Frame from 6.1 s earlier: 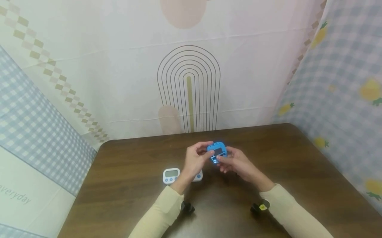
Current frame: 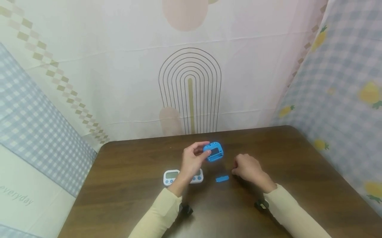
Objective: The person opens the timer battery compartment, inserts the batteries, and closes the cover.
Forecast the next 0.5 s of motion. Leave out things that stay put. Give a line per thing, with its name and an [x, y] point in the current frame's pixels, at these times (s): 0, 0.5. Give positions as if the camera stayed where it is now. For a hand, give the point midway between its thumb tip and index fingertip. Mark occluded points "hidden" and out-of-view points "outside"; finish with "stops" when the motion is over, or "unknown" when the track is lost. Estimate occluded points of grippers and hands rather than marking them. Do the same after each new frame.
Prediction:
right hand: [235, 171] [233, 158]

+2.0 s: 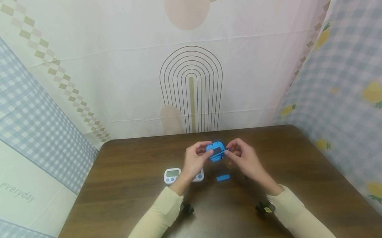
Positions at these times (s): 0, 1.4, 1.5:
small dark battery: [226, 151] [219, 157] [219, 157]
right hand: [227, 149] [218, 158] [218, 158]

